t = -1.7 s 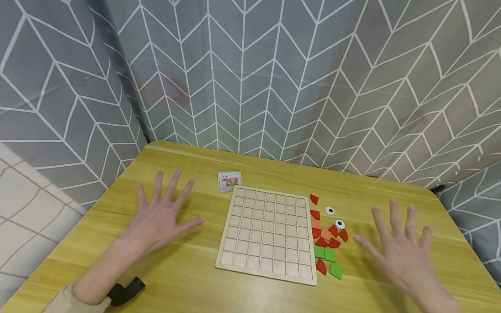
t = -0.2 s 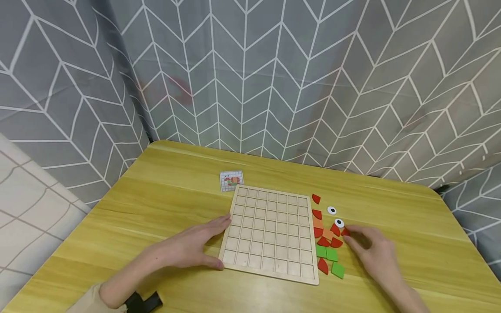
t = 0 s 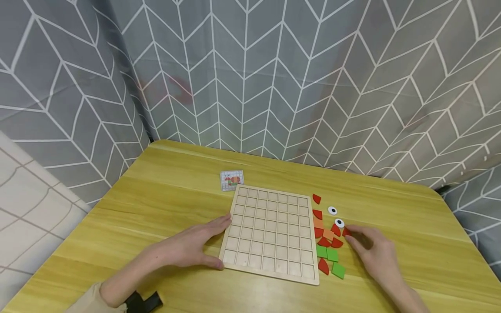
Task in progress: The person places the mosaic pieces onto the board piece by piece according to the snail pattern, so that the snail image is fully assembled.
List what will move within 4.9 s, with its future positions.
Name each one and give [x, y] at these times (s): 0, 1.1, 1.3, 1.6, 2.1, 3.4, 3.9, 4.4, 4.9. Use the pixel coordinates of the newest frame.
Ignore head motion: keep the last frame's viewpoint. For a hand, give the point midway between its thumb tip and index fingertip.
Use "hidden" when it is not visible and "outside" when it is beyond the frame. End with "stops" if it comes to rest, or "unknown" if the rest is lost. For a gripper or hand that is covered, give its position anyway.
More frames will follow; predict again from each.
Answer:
red quarter-circle tile: [346, 232] [347, 229] [343, 225] [330, 221] [310, 214] [293, 217] stops
right hand: [348, 235] [348, 232] [343, 229] [330, 224] [309, 217] [292, 220] [292, 221] [312, 214] [328, 231]

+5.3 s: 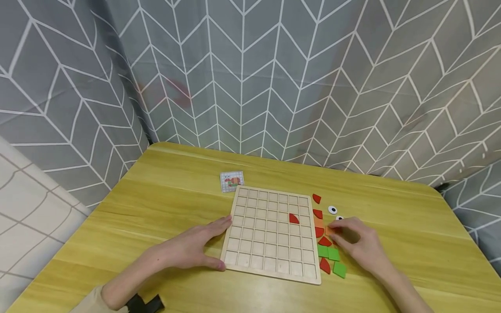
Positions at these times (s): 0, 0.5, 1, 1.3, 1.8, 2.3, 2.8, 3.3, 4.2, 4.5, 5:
orange square tile: [330, 232] [331, 226] [331, 225] [327, 222] [306, 219] [290, 217] [283, 215] stops
right hand: [330, 235] [333, 230] [335, 229] [331, 227] [309, 222] [291, 219] [284, 218] [284, 219] [283, 219] [292, 215] [337, 218]

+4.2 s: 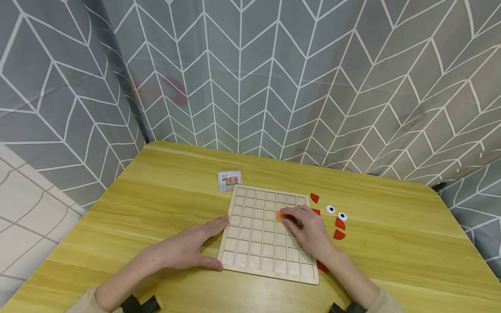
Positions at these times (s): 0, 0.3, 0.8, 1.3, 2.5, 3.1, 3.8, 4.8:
red quarter-circle tile: [340, 224] [340, 224] [340, 224] [339, 224] [334, 222] [333, 222] [301, 221] [292, 228]
right hand: [280, 219] [290, 215] [335, 218] [342, 225] [335, 226] [334, 223] [301, 223] [290, 232]

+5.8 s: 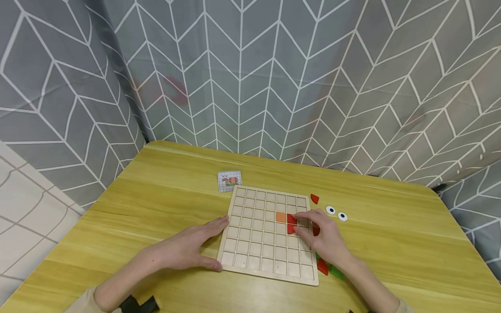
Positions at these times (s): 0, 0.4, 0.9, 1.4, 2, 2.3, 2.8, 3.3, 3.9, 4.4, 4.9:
orange square tile: [317, 224] [317, 224] [317, 224] [317, 224] [317, 224] [317, 225] [310, 216] [289, 218] [282, 226] stops
right hand: [294, 227] [295, 226] [324, 224] [322, 227] [321, 228] [321, 229] [314, 220] [291, 221] [285, 230] [282, 232] [285, 229]

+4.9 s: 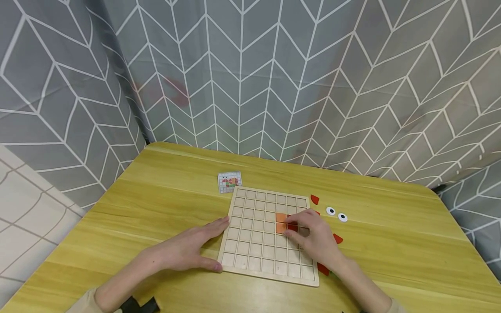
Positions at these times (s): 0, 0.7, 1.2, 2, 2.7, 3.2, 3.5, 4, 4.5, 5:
red quarter-circle tile: [316, 214] [316, 214] [316, 214] [315, 214] [315, 210] [291, 213] [277, 213] [271, 216] stops
right hand: [286, 230] [317, 215] [316, 216] [316, 215] [317, 211] [293, 214] [278, 214] [271, 216] stops

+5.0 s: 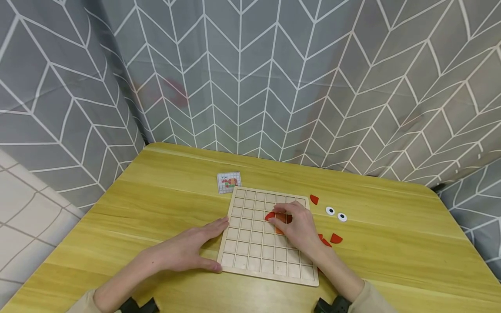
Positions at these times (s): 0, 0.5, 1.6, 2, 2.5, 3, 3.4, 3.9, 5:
red quarter-circle tile: [315, 200] [315, 200] [315, 198] [314, 199] [313, 199] [312, 200] [314, 199] [303, 205] [269, 226]
right hand: [270, 216] [270, 216] [311, 199] [319, 202] [316, 202] [315, 202] [317, 203] [307, 209] [271, 230]

